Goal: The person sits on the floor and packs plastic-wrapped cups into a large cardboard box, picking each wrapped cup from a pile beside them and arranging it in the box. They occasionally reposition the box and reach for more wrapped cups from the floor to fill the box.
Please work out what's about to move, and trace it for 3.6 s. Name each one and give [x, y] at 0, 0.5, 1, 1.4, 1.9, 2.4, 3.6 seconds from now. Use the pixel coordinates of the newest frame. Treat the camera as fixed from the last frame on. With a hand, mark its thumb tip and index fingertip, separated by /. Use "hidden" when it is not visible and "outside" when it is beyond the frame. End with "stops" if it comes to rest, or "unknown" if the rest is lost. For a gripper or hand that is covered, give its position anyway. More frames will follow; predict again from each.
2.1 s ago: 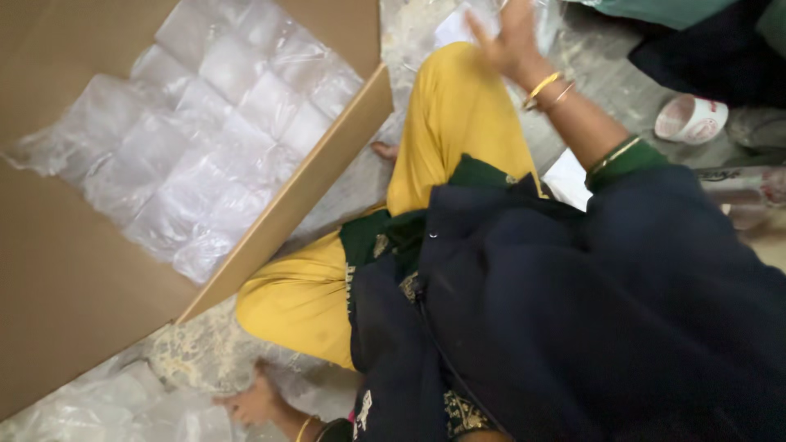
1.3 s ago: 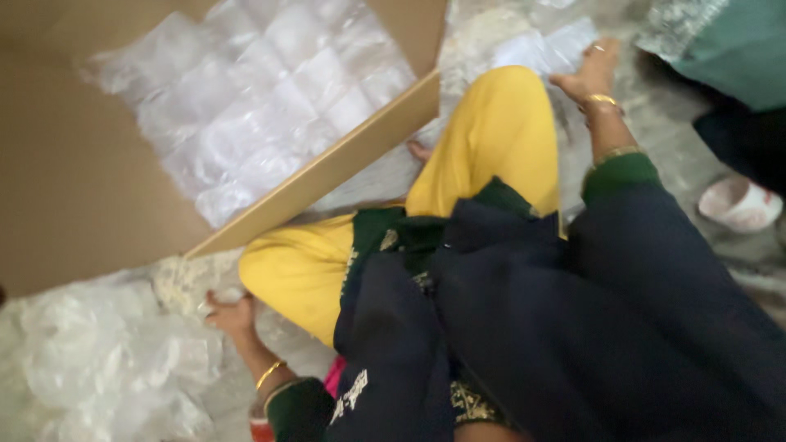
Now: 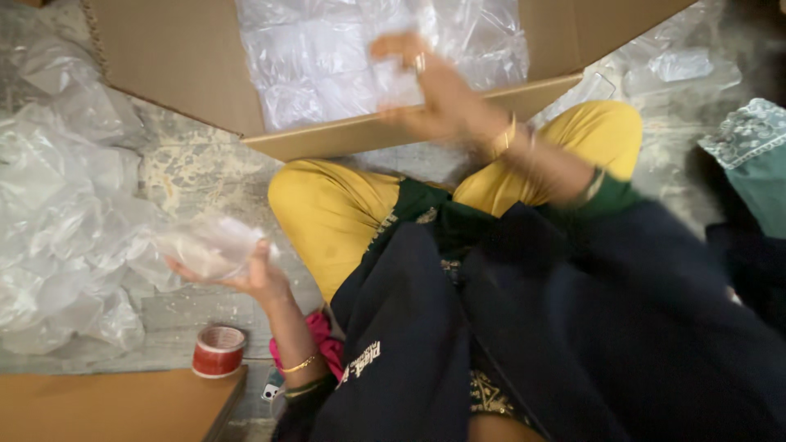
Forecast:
plastic-wrapped clear cup: [215, 248] [411, 190] [388, 168] [449, 197] [609, 204] [591, 229] [633, 263]
left hand: [268, 244]/[184, 256] [455, 213]/[367, 138] [375, 182]/[371, 146] [415, 185]/[442, 180] [420, 182]/[427, 133] [402, 161]/[413, 152] [561, 259]/[588, 223]
right hand: [385, 129]/[378, 75] [456, 197]/[441, 111] [416, 255]/[436, 164] [488, 199]/[488, 189] [671, 195]/[685, 215] [631, 228]/[623, 220] [663, 255]/[664, 233]

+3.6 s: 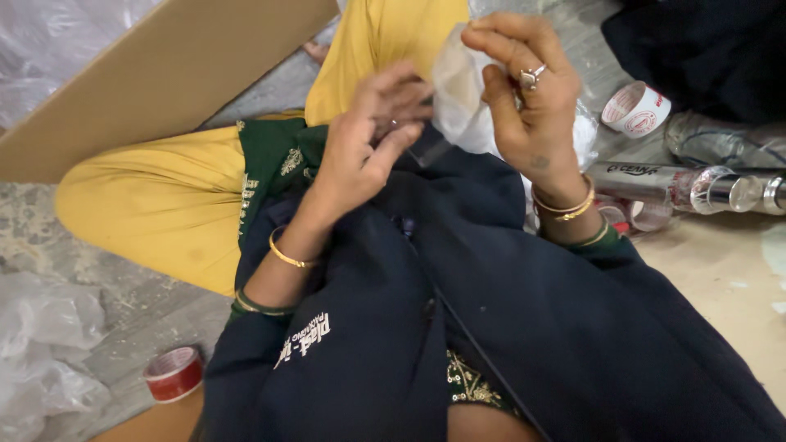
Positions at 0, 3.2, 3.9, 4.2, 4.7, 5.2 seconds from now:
left hand: [409, 131]/[407, 75] outside outside outside outside outside
right hand: [493, 70]/[471, 43] outside outside outside outside outside

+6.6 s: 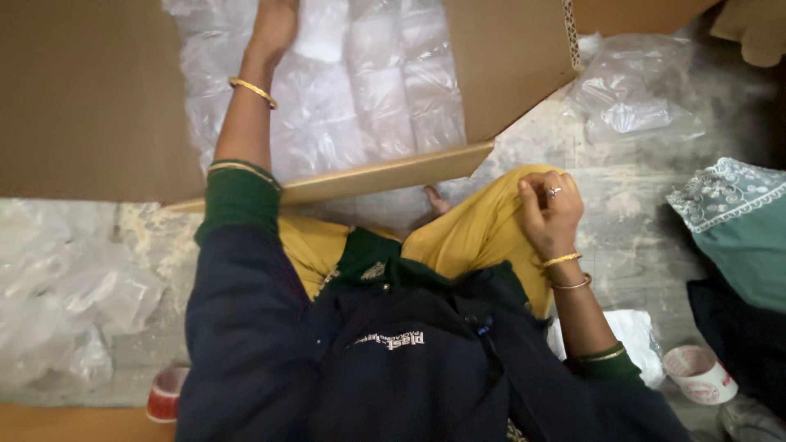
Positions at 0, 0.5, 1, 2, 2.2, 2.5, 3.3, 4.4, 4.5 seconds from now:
large open cardboard box: [307, 92] [307, 92] [307, 92] [307, 92] [307, 92] [307, 92] [307, 92] [287, 54] [298, 46]
plastic-wrapped clear cup: hidden hidden hidden [542, 67] [542, 67] [535, 64] [510, 217] [286, 3] [283, 13]
left hand: [305, 19]/[297, 6] [343, 56]/[318, 7] [346, 92]/[354, 85] [282, 321]/[283, 299] [162, 417]/[90, 423] [266, 354]/[245, 300] [478, 273]/[548, 290] [322, 34]/outside [321, 54]/[292, 4]
right hand: [523, 185]/[527, 189] [515, 180]/[521, 184] [516, 181]/[521, 186] [506, 96]/[528, 50] [495, 93]/[522, 52] [493, 72]/[507, 41] [507, 227]/[568, 209] [421, 174]/[428, 162] [470, 172]/[474, 174]

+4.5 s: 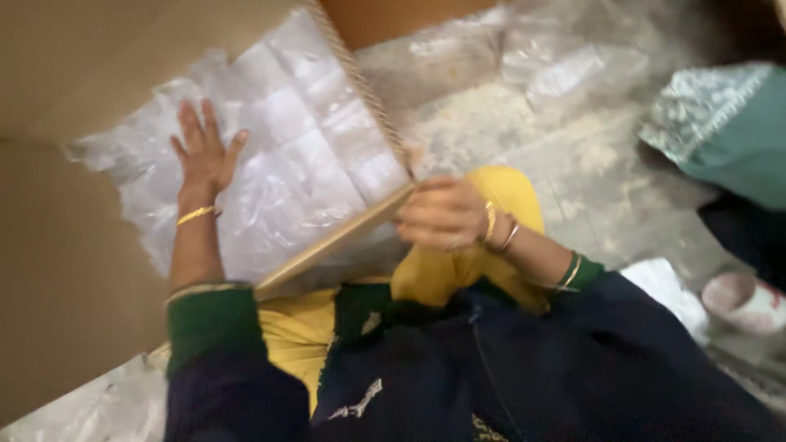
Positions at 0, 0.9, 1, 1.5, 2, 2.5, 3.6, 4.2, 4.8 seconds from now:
large open cardboard box: [203, 160] [234, 182] stops
plastic-wrapped clear cup: [553, 31] [533, 43] [530, 45] [567, 77] [321, 129] [321, 152] hidden hidden hidden
plastic-wrapped clear cup: [571, 74] [533, 89] [527, 91] [536, 148] [561, 255] [534, 240] hidden hidden [670, 192]
left hand: [247, 137]/[203, 104] [273, 213]/[254, 177] [267, 214]/[248, 179] [263, 232]/[239, 201] [295, 148]/[278, 110] [360, 182]/[359, 140] [280, 166]/[286, 128] unknown

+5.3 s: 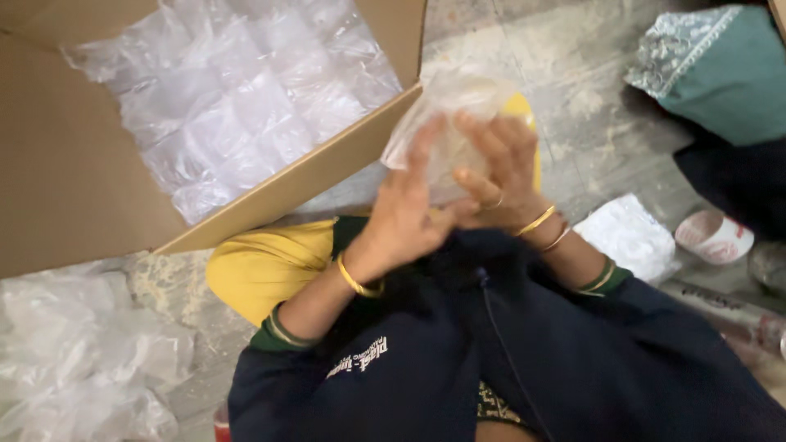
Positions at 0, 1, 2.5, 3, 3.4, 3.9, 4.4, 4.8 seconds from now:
plastic-wrapped clear cup: [448, 129] [341, 79] hidden hidden hidden hidden hidden hidden
plastic-wrapped clear cup: hidden hidden [122, 386] [135, 343] [140, 310] [142, 277] [195, 67] [279, 5]
left hand: [462, 206]/[434, 125] [372, 105]/[351, 61] [241, 230]/[223, 224] [178, 302]/[138, 339] [190, 284]/[147, 301] [196, 255]/[129, 275] [141, 311]/[60, 361] [156, 324]/[109, 351]
right hand: [440, 188]/[470, 136] [433, 159]/[437, 131] unknown

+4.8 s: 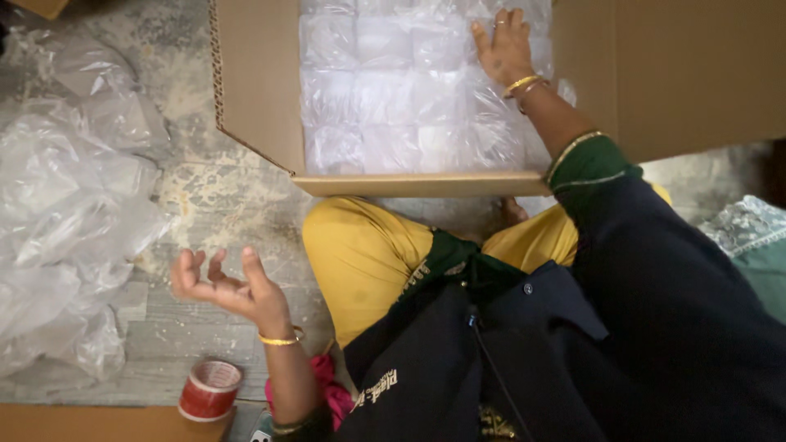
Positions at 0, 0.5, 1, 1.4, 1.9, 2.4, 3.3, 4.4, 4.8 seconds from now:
plastic-wrapped clear cup: hidden hidden [114, 193] [217, 205] [369, 186] outside hidden hidden hidden
plastic-wrapped clear cup: [88, 68] [88, 68] [88, 68] [88, 68] [88, 68] [88, 68] [88, 68] [117, 109] [248, 154]
left hand: [247, 250]/[191, 256] [162, 146]/[84, 136] [145, 195]/[72, 202] [255, 210]/[216, 189] [383, 214]/[348, 203] [390, 141]/[367, 115] [380, 180]/[375, 174] [137, 60]/[64, 60] [285, 166]/[234, 140]
right hand: [475, 35]/[501, 18] [436, 79]/[452, 32] [433, 87]/[446, 41] [445, 78]/[455, 34] [406, 194]/[371, 126] outside [454, 6]/outside [467, 18]/outside [462, 10]/outside

